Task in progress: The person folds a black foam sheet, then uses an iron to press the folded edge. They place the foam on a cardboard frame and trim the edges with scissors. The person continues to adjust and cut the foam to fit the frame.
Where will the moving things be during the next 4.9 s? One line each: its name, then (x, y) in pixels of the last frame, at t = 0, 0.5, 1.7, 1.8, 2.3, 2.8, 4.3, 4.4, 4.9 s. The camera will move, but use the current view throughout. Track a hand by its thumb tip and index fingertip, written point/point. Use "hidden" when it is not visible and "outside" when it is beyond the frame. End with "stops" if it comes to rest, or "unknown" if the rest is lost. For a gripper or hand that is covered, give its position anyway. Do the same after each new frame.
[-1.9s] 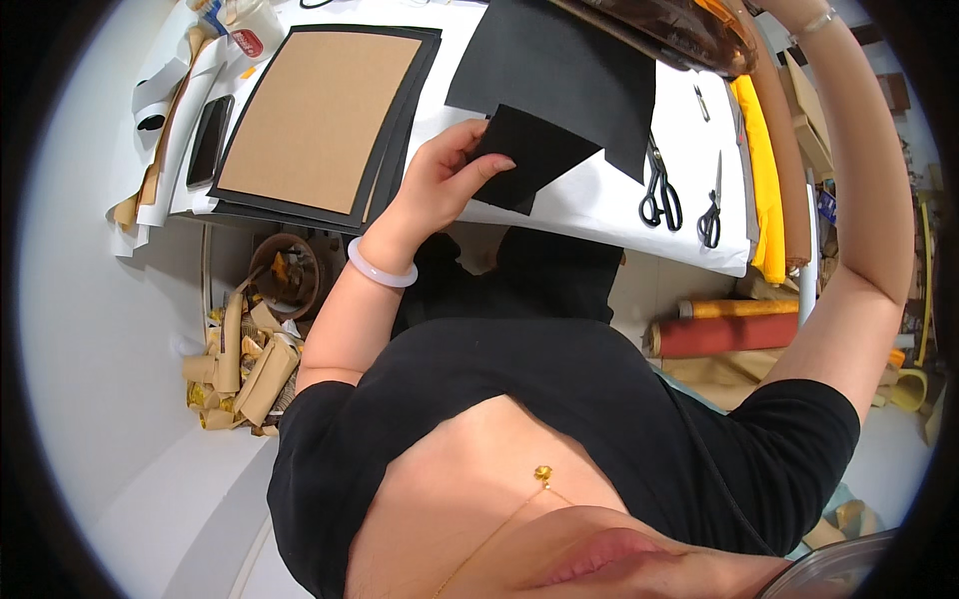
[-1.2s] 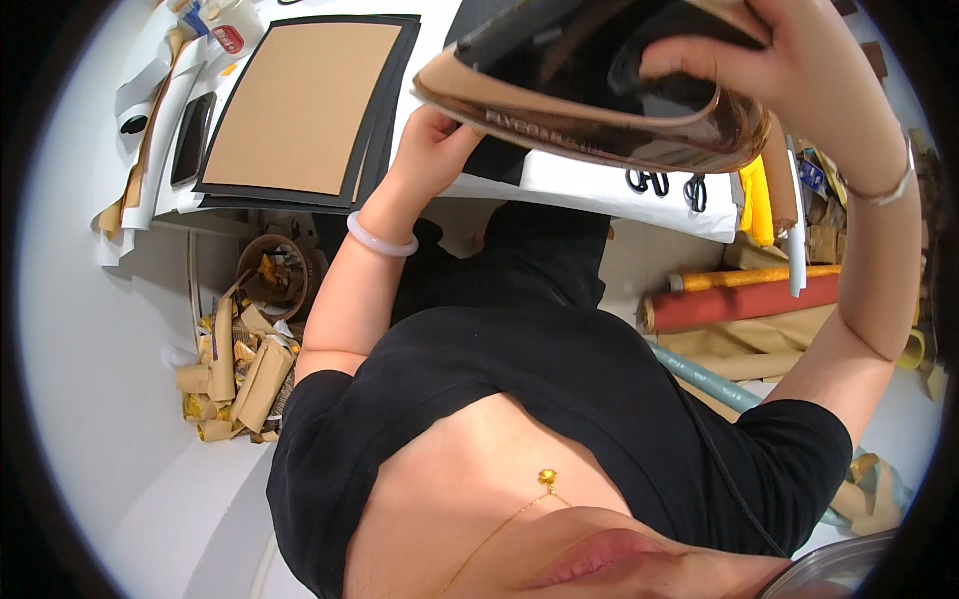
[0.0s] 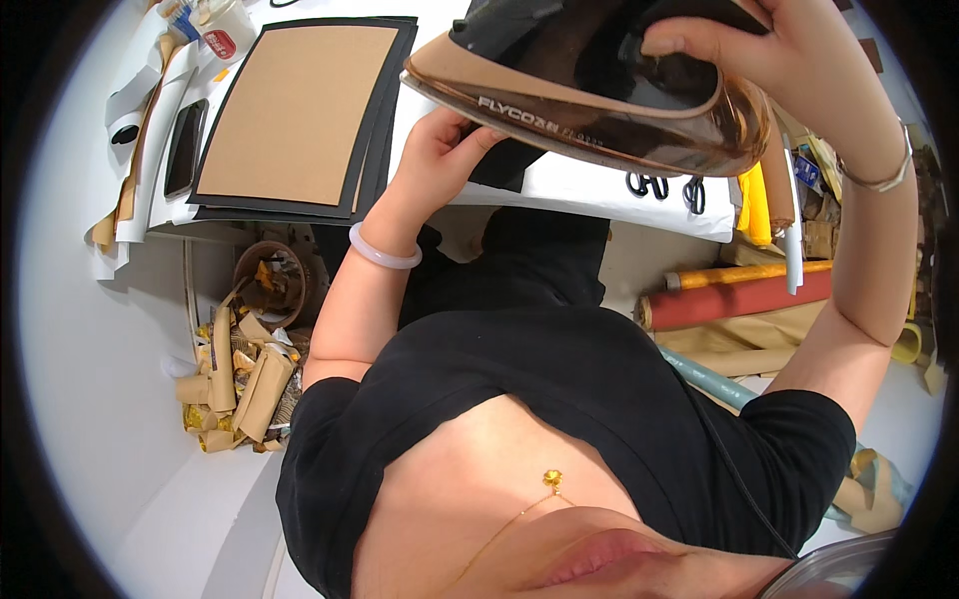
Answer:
brown and black clothes iron: (599, 90) hidden outside outside hidden hidden hidden hidden hidden
cardboard box frame covered in black sheet: (509, 162) (568, 56) (545, 46) (566, 23) (613, 5) (562, 40) (708, 82) (736, 94) (817, 71)
left hand: (496, 130)/(499, 106) (494, 133)/(424, 66) (516, 172)/(523, 152) (548, 139)/(553, 113) outside unknown

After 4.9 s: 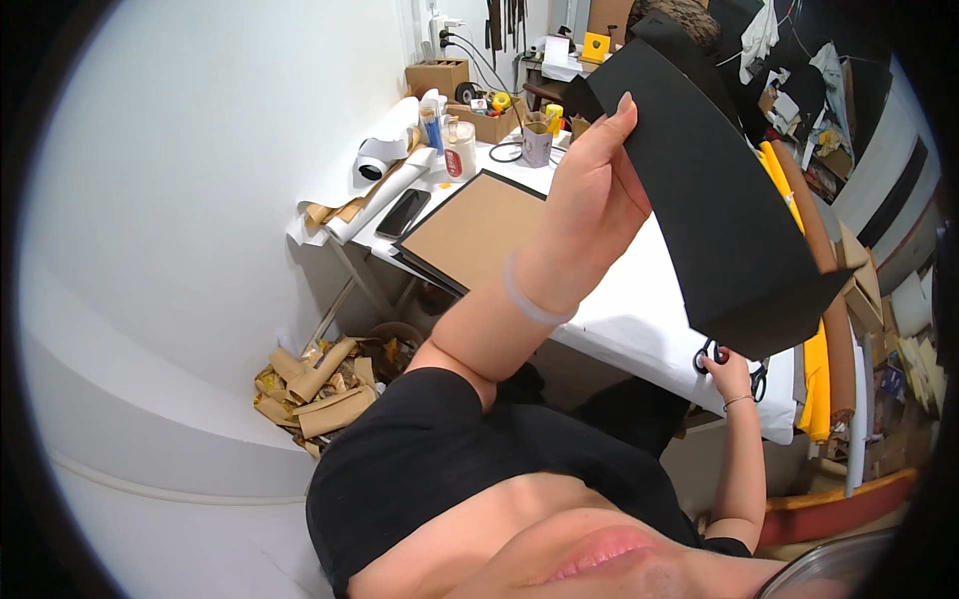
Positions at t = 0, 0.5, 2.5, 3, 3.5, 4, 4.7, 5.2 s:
cardboard box frame covered in black sheet: (719, 195) (686, 229) (709, 227) (654, 268) (659, 275) (658, 289) (649, 284) (649, 284)
left hand: (623, 104)/(658, 95) (680, 145)/(696, 123) (716, 191)/(725, 163) (620, 315)/(616, 299) (631, 307)/(630, 259) (638, 293)/(666, 279) stops
right hand: (702, 361)/(718, 355) (830, 224)/(850, 188) (773, 144)/(767, 112) (676, 296)/(680, 285) (710, 322)/(724, 303) (685, 310)/(668, 306) (663, 308)/(647, 315) (659, 308)/(644, 319)

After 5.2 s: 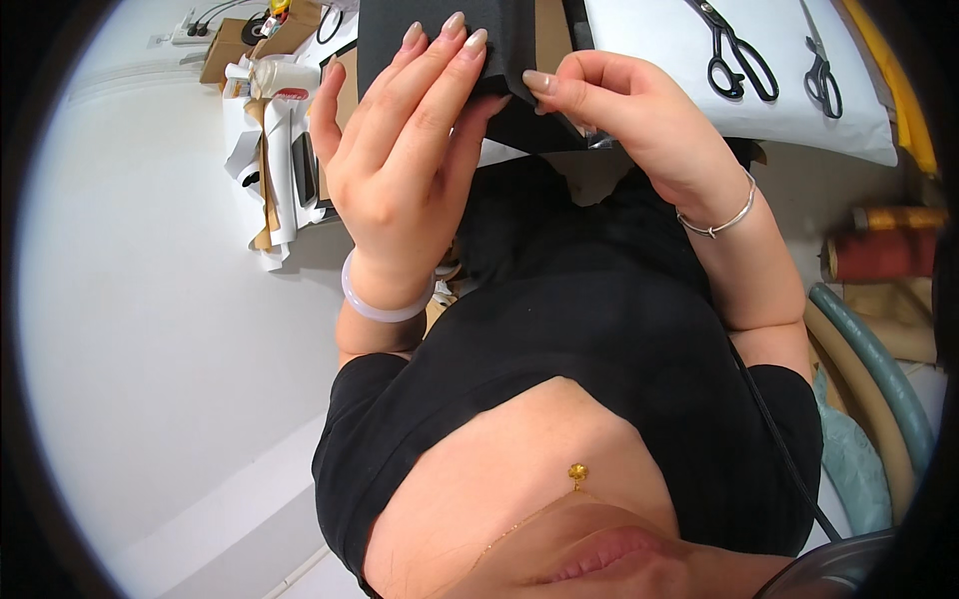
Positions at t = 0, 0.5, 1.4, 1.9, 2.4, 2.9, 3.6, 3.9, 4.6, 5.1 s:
cardboard box frame covered in black sheet: (494, 60) outside (475, 37) (489, 23) (509, 17) (470, 23) (459, 23) (463, 25) (540, 2) outside
left hand: (478, 95)/(482, 47) (286, 12)/outside outside outside outside outside (346, 124)/(339, 77) (452, 137)/(439, 97) (632, 188)/(598, 114) (416, 60)/(306, 45)
right hand: (534, 88)/(537, 112) outside/(591, 15) outside outside outside outside (578, 17)/(551, 12) outside outside outside

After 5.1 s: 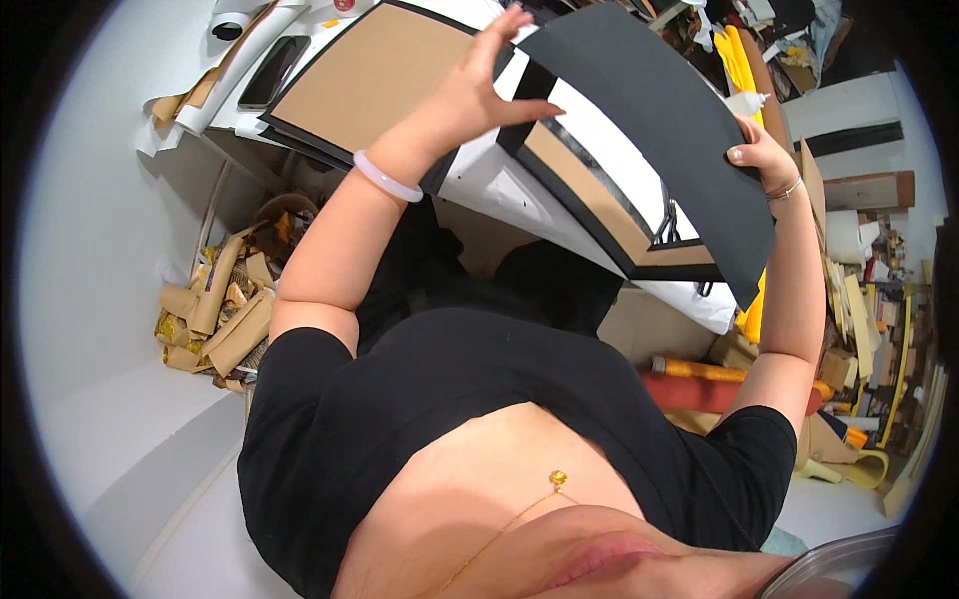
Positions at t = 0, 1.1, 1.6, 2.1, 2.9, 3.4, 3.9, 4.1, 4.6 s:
cardboard box frame covered in black sheet: (644, 157) (625, 159) (613, 138) (649, 165) (642, 168) (636, 171) (652, 167) stops
slim black-handled scissors: (706, 285) (706, 285) (706, 285) (706, 285) (712, 259) (728, 251) (775, 295) (784, 288) (746, 316)
left hand: (549, 107)/(527, 10) (523, 92)/(527, 61) (525, 112)/(531, 51) (561, 137)/(600, 99) (590, 73)/(603, 59) (568, 65)/(605, 81) (670, 336)/(712, 295) (661, 349)/(705, 317) (591, 150)/(642, 128)
right hand: (727, 154)/(700, 126) (644, 278)/(682, 260) (685, 212)/(709, 196) (671, 255)/(680, 245) (697, 262)/(706, 272) (733, 258)/(723, 258) (762, 292)/(758, 283) (754, 294)/(750, 287) (697, 330)/(714, 317)

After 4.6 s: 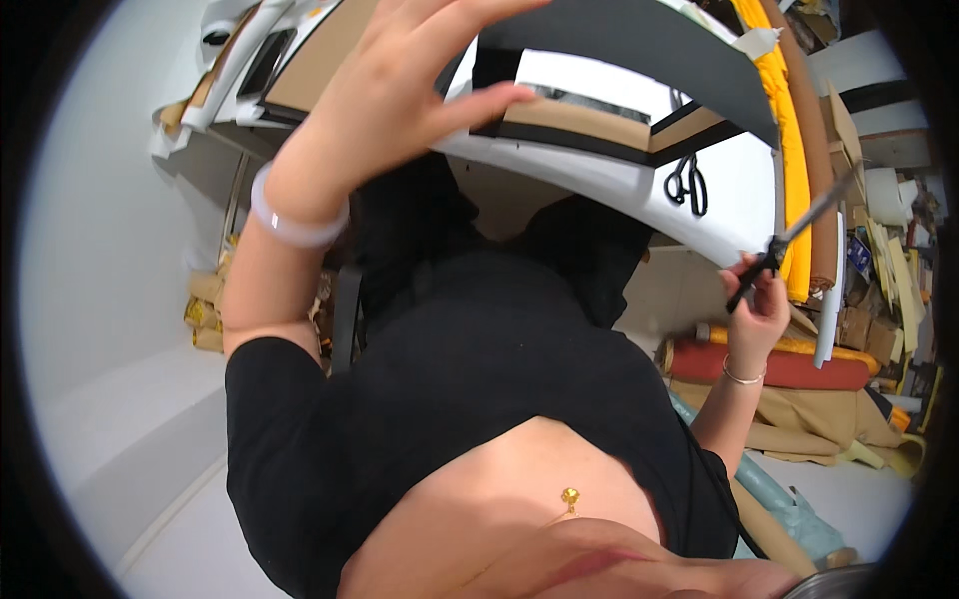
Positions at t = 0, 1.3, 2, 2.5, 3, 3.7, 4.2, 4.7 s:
cardboard box frame covered in black sheet: (622, 75) (571, 83) (581, 78) (583, 79) (609, 87) (609, 87) (609, 87) (589, 107)
slim black-handled scissors: (776, 252) (707, 103) (708, 104) (707, 114) (695, 215) (671, 296) (631, 170) (609, 163)
left hand: (501, 39)/(552, 2) outside outside outside (463, 76)/(491, 49) (481, 234)/(482, 230) (433, 123)/(419, 95) (477, 123)/(474, 16)
right hand: (725, 275)/(742, 259) (727, 177)/(738, 128) (731, 172)/(742, 131) (727, 172)/(737, 135) (706, 285)/(720, 270) (660, 350)/(674, 336) (647, 222)/(662, 183) (634, 207)/(644, 169)

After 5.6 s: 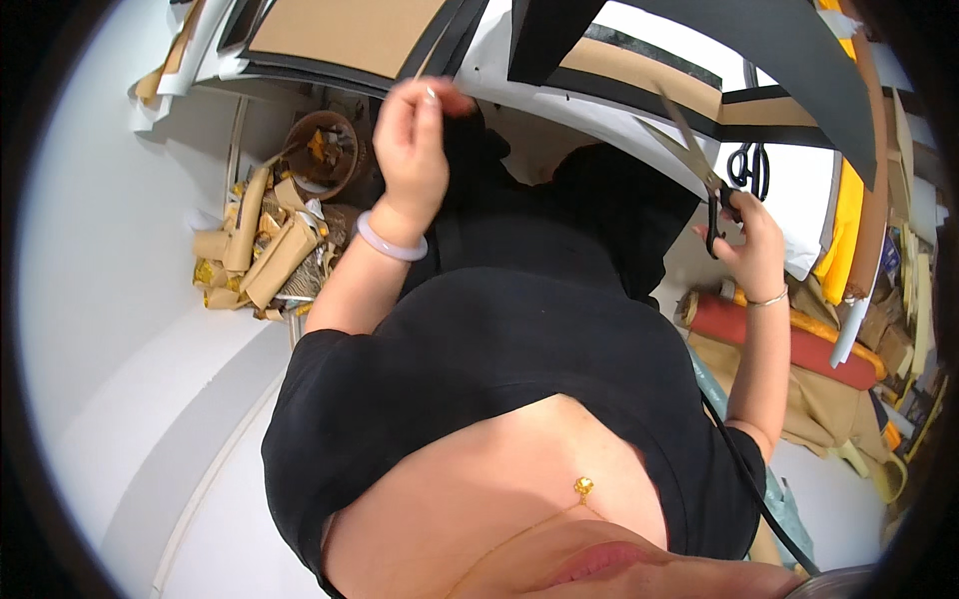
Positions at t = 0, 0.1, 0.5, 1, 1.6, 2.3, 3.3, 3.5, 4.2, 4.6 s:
slim black-handled scissors: (712, 183) (720, 202) (705, 253) (679, 286) (656, 301) (644, 285) (389, 207) (379, 211) (378, 211) (387, 205)
left hand: (430, 96)/(449, 85) (487, 149)/(497, 155) (521, 198)/(525, 192) (509, 215)/(508, 210) (500, 205)/(505, 204) (492, 208)/(500, 193) (387, 183)/(400, 174) (378, 186)/(390, 177) (375, 187)/(388, 178) (379, 182)/(391, 171)
right hand: (705, 230)/(730, 204) (700, 239)/(727, 216) (665, 284)/(689, 261) (631, 305)/(660, 290) (603, 318)/(639, 299) (601, 309)/(636, 281) (572, 90)/(563, 91) (577, 88)/(569, 88) (596, 99)/(588, 97) (586, 105)/(579, 104)

